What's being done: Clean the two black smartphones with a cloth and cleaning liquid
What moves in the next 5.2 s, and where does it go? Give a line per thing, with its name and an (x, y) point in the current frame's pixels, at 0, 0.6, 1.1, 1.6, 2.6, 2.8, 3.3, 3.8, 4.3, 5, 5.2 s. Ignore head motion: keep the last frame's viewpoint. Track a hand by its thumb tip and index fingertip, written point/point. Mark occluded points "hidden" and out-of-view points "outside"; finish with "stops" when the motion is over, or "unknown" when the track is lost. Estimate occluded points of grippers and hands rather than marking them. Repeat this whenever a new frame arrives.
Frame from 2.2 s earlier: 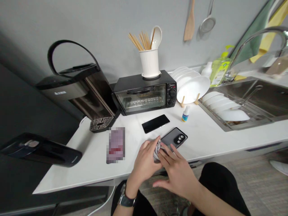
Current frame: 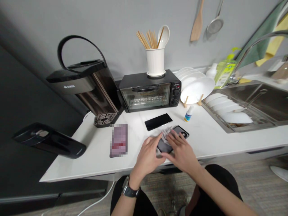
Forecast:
light grey cleaning cloth: (167, 135) (170, 135) (170, 136) (170, 135) (174, 141) (179, 136) (161, 146) (166, 144) (174, 141) (177, 135) (179, 132)
right hand: (163, 154)/(166, 138) (171, 146)/(172, 134) (173, 145)/(172, 136) (173, 144)/(172, 135) (178, 153)/(175, 143) (174, 152)/(174, 140) (163, 157)/(165, 142) (171, 154)/(170, 142) (184, 144)/(179, 142) (175, 138)/(176, 129) (174, 137)/(178, 128)

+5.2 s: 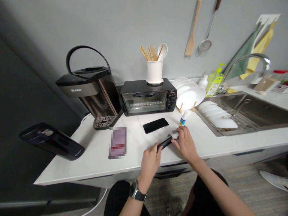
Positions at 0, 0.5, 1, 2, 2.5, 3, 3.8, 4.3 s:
black smartphone with grey back: (167, 142) (164, 145) (164, 145) (165, 143) (163, 144) (163, 144) (163, 144) (173, 136)
light grey cleaning cloth: (174, 135) (170, 141) (155, 148) (171, 135) (168, 140) (156, 148) (168, 139) (152, 149)
right hand: (170, 139)/(174, 131) (165, 143)/(167, 139) (150, 155)/(147, 147) (172, 133)/(169, 132) (170, 136)/(169, 136) (158, 148)/(156, 143) (170, 136)/(169, 137) (155, 151)/(151, 144)

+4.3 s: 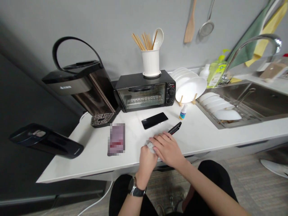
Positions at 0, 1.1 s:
light grey cleaning cloth: (151, 146) (145, 147)
right hand: (153, 147)/(149, 141) (147, 151)/(143, 140)

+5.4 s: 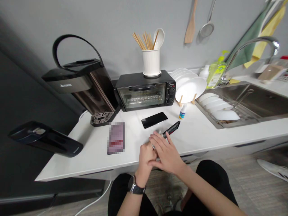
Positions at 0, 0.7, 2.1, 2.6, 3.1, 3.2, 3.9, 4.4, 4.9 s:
black smartphone with grey back: (169, 131) (162, 129) (159, 136) (165, 134) (159, 138) (164, 135) (166, 132) (165, 129) (166, 129)
light grey cleaning cloth: (158, 135) (173, 131) (155, 137) (166, 126) (151, 138) (160, 133) (165, 125) (163, 128) (166, 121)
left hand: (155, 143)/(159, 144) (163, 131)/(163, 130) (159, 136)/(164, 136) (162, 133)/(165, 138) (162, 135)/(165, 136) (162, 134)/(165, 137) (161, 134)/(164, 137) (162, 135)/(166, 138) (163, 134)/(166, 136)
right hand: (147, 160)/(150, 138) (177, 127)/(175, 136) (163, 133)/(153, 126) (168, 121)/(163, 124) (159, 134)/(152, 129) (164, 126)/(157, 125) (167, 124)/(157, 121) (163, 131)/(157, 123) (163, 130)/(159, 121)

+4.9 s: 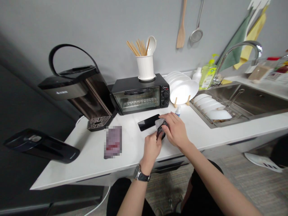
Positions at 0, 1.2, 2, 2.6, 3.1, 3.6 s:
black smartphone with grey back: (162, 131) (164, 131) (159, 135) (159, 136) (164, 133) (169, 134)
light grey cleaning cloth: (159, 124) (160, 127) (160, 130) (160, 133) (169, 127) (157, 139)
left hand: (159, 136)/(163, 138) (160, 136)/(164, 139) (160, 138)/(163, 141) (160, 138)/(164, 140) (161, 137)/(164, 134) (158, 141)/(161, 142)
right hand: (156, 133)/(154, 124) (155, 135)/(154, 125) (155, 137)/(154, 126) (157, 134)/(156, 126) (167, 126)/(166, 125) (153, 152)/(144, 140)

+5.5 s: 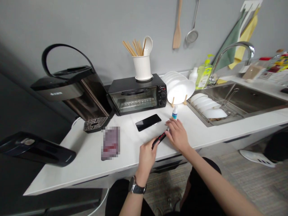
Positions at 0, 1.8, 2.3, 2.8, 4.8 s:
black smartphone with grey back: (160, 139) (168, 131) (169, 130) (168, 130) hidden
light grey cleaning cloth: (167, 129) (160, 135) (161, 137) (157, 134) (156, 136)
left hand: (157, 142)/(161, 138) (155, 144)/(158, 145) stops
right hand: (163, 133)/(162, 127) (143, 164)/(142, 141) (147, 160)/(145, 141) (145, 166)/(144, 139) (144, 162)/(144, 141)

